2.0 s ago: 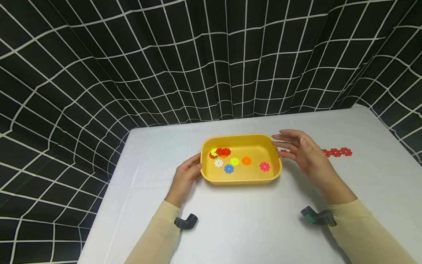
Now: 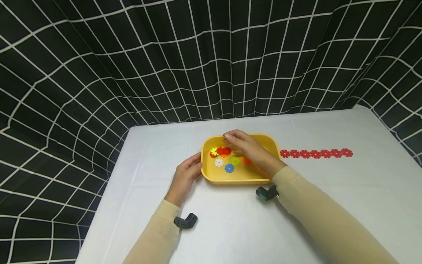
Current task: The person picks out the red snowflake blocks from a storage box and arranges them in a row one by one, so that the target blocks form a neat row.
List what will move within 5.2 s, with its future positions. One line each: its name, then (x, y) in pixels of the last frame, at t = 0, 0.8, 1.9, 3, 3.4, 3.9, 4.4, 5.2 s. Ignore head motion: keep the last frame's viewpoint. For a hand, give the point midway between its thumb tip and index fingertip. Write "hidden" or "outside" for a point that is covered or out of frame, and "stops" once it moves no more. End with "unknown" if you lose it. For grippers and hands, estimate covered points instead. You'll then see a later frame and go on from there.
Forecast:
red snowflake block: (227, 151) (228, 154) (228, 150) (231, 145) (237, 144) (249, 141) (262, 143) (292, 146)
right hand: (228, 136) (231, 155) (232, 149) (236, 143) (242, 141) (255, 138) (267, 140) (297, 143)

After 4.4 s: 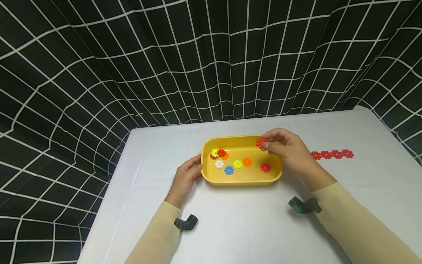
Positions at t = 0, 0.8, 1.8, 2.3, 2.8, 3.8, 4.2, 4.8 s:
red snowflake block: (262, 144) (292, 147) (329, 145) (347, 145) (358, 152) stops
right hand: (266, 141) (297, 144) (335, 142) (352, 140) (367, 148) (374, 149) stops

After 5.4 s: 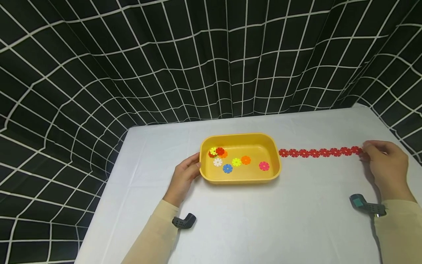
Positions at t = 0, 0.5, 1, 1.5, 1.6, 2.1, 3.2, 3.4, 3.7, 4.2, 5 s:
right hand: (375, 142) (370, 135) (350, 132) (327, 134) (321, 135) (293, 136) (238, 129) (233, 127) (230, 128) (224, 137) (223, 157)

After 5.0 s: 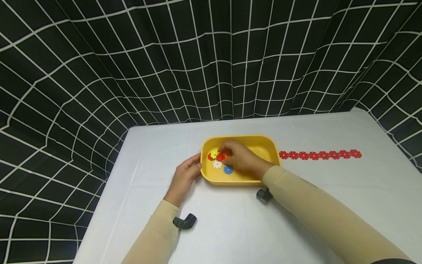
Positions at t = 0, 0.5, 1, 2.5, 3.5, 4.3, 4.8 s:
red snowflake block: (221, 157) (221, 158) (222, 155) (231, 147) (256, 142) (286, 140) (307, 142)
right hand: (224, 158) (224, 159) (225, 157) (235, 144) (260, 139) (290, 137) (313, 139)

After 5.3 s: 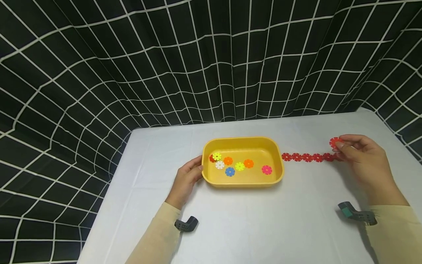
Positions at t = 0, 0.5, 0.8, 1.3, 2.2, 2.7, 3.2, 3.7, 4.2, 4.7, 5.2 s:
red snowflake block: (336, 143) (358, 146) (369, 153) (377, 155) (373, 154) stops
right hand: (341, 141) (364, 142) (378, 147) (390, 150) (390, 152) (394, 150) (389, 142) (376, 137) (352, 134) (321, 138) (291, 147)

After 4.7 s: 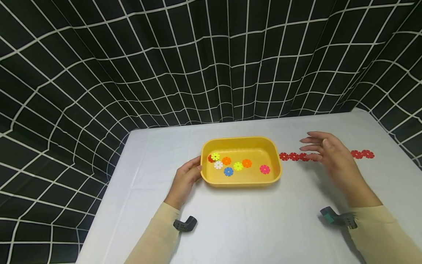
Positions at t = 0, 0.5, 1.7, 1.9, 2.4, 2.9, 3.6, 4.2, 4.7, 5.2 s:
right hand: (317, 137) (288, 146) (223, 145) (218, 143) (213, 144) (214, 147) (217, 156) (221, 158) (222, 156) (217, 159)

